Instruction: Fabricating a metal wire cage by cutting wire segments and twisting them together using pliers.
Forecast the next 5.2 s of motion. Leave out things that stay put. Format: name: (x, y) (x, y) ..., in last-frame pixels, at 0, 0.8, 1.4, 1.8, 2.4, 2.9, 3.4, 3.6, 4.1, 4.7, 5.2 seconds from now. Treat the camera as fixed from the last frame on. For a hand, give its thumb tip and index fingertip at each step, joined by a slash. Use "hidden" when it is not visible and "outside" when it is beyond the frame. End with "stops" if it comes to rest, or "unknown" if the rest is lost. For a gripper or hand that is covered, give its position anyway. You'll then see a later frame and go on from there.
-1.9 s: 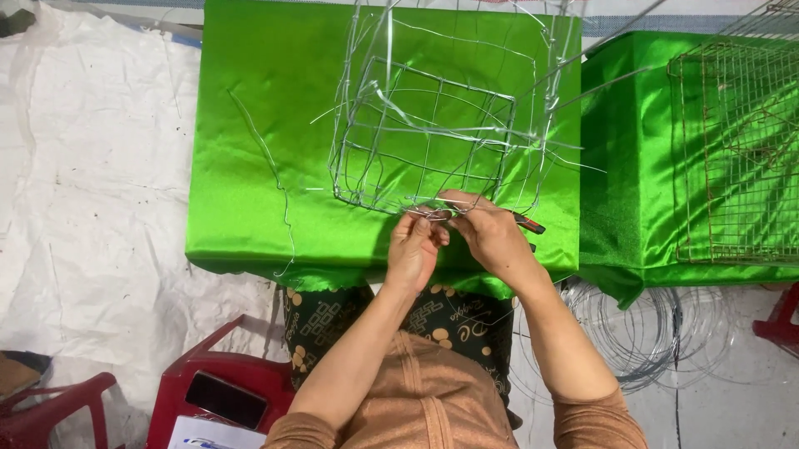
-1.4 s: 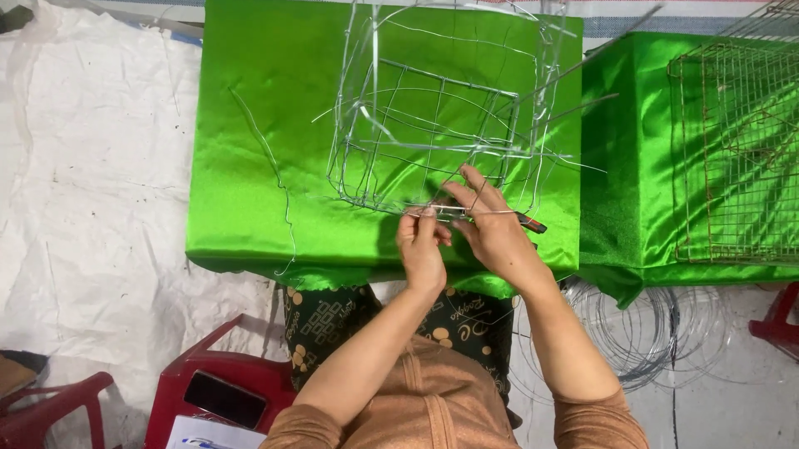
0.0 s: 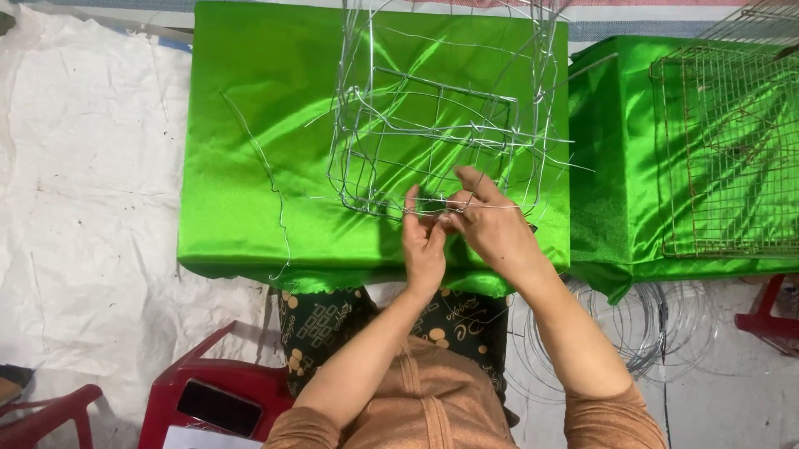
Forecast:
silver wire cage frame: (443, 106) (454, 112) (444, 94) (449, 95) (446, 97) (442, 100) (446, 103) (452, 106) (450, 106) (456, 107) (464, 106)
bent wire segment: (439, 208) (438, 215) (428, 200) (464, 203) (475, 198) (473, 193) (473, 198) (481, 196) (490, 187) stops
left hand: (444, 221)/(413, 190) (446, 218)/(438, 198) (362, 181)/(349, 164) (377, 185)/(362, 171) (381, 190)/(358, 171) (360, 202)/(361, 201) (354, 193)/(348, 187) (366, 184)/(363, 164) (374, 205)/(394, 171) (371, 181)/(363, 161) (377, 186)/(366, 160)
right hand: (442, 220)/(452, 212) (449, 230)/(446, 235) (447, 201)/(453, 220) (480, 194)/(492, 202) (491, 195)/(496, 198) (493, 196)/(498, 201) (490, 202)/(496, 207) (495, 196)/(494, 203) (503, 185)/(500, 191) stops

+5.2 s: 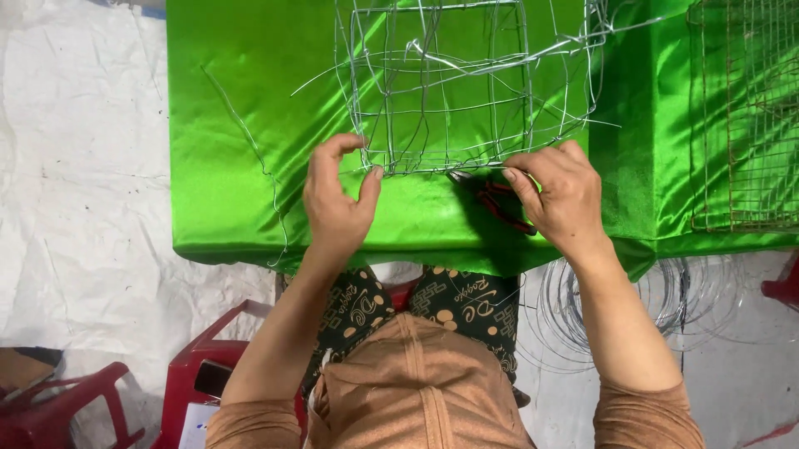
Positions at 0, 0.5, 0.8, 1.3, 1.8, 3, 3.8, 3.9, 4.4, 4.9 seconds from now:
silver wire cage frame: (464, 75) (449, 80) (451, 84) (453, 79) (451, 78) (446, 79) (453, 76) (451, 75) (445, 76) (445, 78)
bent wire segment: (497, 166) (487, 169) (484, 173) (527, 193) (478, 201) (432, 130) (447, 121) (441, 119) (444, 119) (433, 123)
left hand: (371, 170)/(356, 143) (367, 177)/(351, 163) (439, 206)/(437, 158) (450, 171)/(441, 153) (442, 168)/(440, 161) (432, 171)/(448, 155) (446, 169)/(457, 140) (433, 170)/(447, 139) (426, 178)/(443, 149) (404, 166)/(399, 168)
right hand: (508, 167)/(506, 166) (496, 168)/(496, 167) (496, 170)/(490, 167) (524, 194)/(565, 170) (478, 210)/(485, 168) (427, 99)/(429, 95) (442, 173)/(444, 168) (438, 172)/(437, 169) (433, 166)/(481, 127) (425, 174)/(459, 122)

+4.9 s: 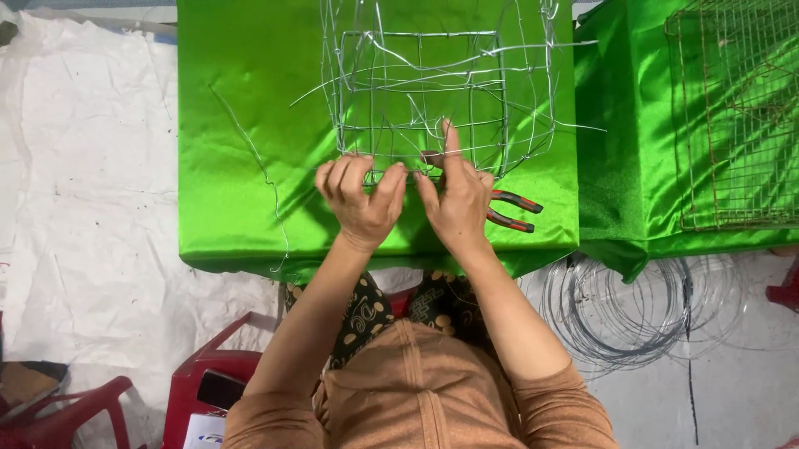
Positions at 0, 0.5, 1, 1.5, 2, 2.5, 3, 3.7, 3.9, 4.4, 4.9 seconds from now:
silver wire cage frame: (437, 85) (431, 87) (420, 87) (417, 83) (427, 89) (432, 79) (442, 81) (443, 84) (446, 84) stops
bent wire segment: (427, 127) (420, 127) (407, 153) (410, 152) (416, 150) (437, 140) (431, 146) (432, 164) (435, 172) (442, 189) (466, 176)
left hand: (400, 167)/(395, 169) (406, 148)/(414, 145) (399, 158)/(395, 168) (394, 158)/(393, 169) (410, 165)/(402, 172) (416, 161)/(414, 161) (405, 170)/(396, 164) (403, 172)/(395, 157) (398, 161)/(397, 150) (402, 165)/(399, 150) (407, 170)/(411, 150)
right hand: (421, 176)/(450, 125) (418, 180)/(419, 176) (416, 188)/(425, 142) (418, 175)/(428, 131) (400, 175)/(383, 185) (420, 158)/(412, 172) (426, 162)/(412, 168) (432, 171)/(413, 195) (441, 171)/(422, 202) (451, 184)/(442, 195) (485, 187)/(486, 214)

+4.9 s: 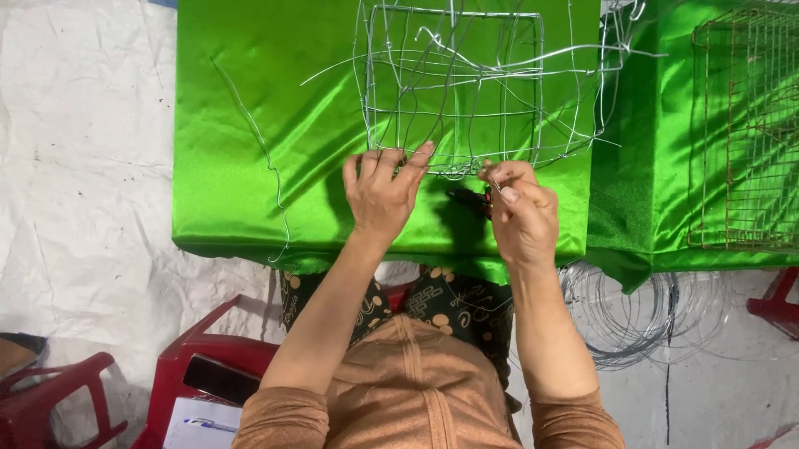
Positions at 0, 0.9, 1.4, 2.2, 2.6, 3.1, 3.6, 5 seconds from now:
silver wire cage frame: (477, 80) (473, 82) (471, 78) (472, 84) (466, 86) (467, 95) (461, 96) (465, 89)
bent wire segment: (484, 177) (489, 186) (486, 190) (492, 185) (471, 201) (478, 209) (475, 197) (574, 206)
left hand: (422, 166)/(428, 146) (471, 196)/(451, 164) (477, 176)/(453, 170) (442, 185)/(448, 163) (439, 212)/(458, 201) (416, 234)/(425, 221) (388, 194)/(392, 185) (409, 190)/(410, 152)
right hand: (504, 191)/(502, 218) (497, 185)/(501, 214) (516, 175)/(520, 207) (468, 190)/(474, 184) (456, 209)/(476, 180) (511, 174)/(490, 173) (515, 178)/(501, 164) (625, 211)/(614, 186)

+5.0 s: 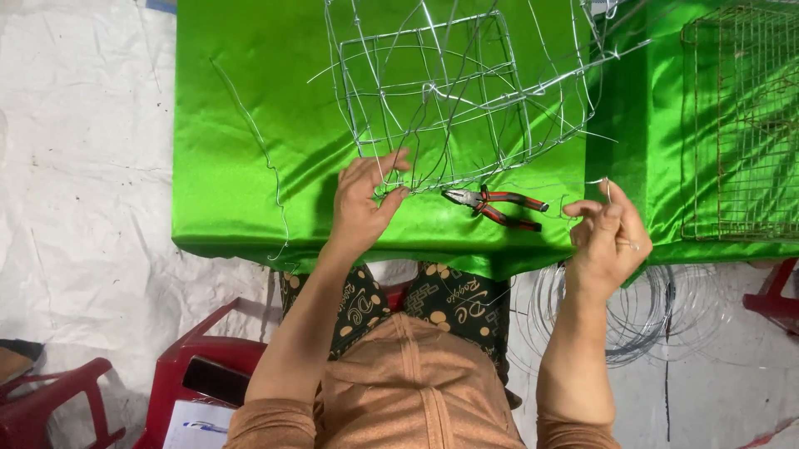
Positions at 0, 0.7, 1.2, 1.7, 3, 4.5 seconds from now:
red and black pliers: (484, 203) (484, 203) (484, 203) (484, 203) (512, 244) (437, 322)
bent wire segment: (568, 202) (431, 326) (425, 324) (402, 333) (391, 281) (405, 297)
left hand: (406, 189)/(407, 151) (421, 326)/(435, 318) (410, 323)/(411, 336) (345, 306)/(332, 308) (381, 306)/(396, 312) (389, 311)/(395, 302)
right hand: (618, 206)/(607, 182) (438, 345)/(426, 324) (449, 333)/(444, 365) (440, 346)/(435, 340) (533, 266)/(533, 268) (442, 354)/(437, 358)

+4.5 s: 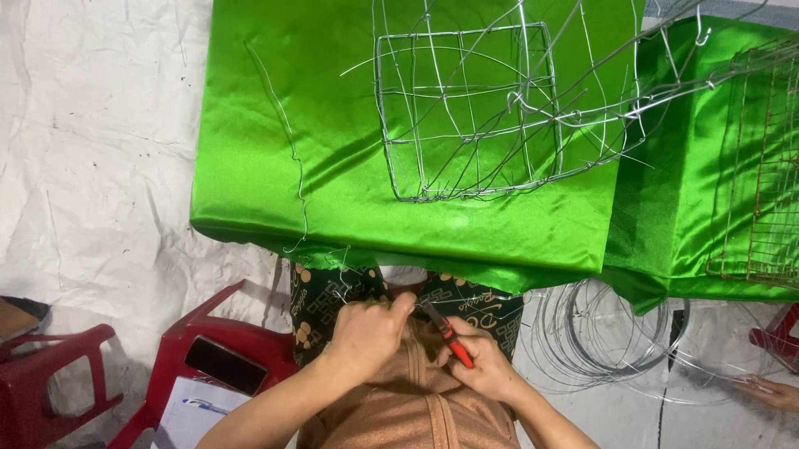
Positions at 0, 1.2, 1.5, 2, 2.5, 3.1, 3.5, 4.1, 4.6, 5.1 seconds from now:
silver wire cage frame: (499, 97) (499, 97) (499, 97) (499, 97) (499, 97) outside (456, 6) outside stops
red and black pliers: (449, 334) (458, 337) (460, 334) (463, 332) (523, 295) (509, 283) (532, 269) (516, 213) (517, 197) (515, 213)
bent wire segment: (418, 304) (430, 322) (435, 318) (442, 313) (479, 272) (481, 243) (497, 235) (472, 178) (465, 155) (464, 169)
left hand: (401, 317)/(408, 308) (417, 337)/(429, 329) (420, 335)/(430, 327) (427, 329)/(440, 318) (453, 299)/(458, 290) outside outside (475, 222)/(478, 167) (434, 187)/(447, 172) (431, 199)/(443, 186)
right hand: (450, 366)/(444, 369) (453, 353)/(444, 352) (460, 347)/(460, 346) (446, 346)/(453, 314) (509, 311)/(512, 257) (492, 295)/(501, 254) (509, 288)/(518, 244) (497, 236)/(507, 196) (500, 239)/(513, 232) (508, 274)/(489, 254)

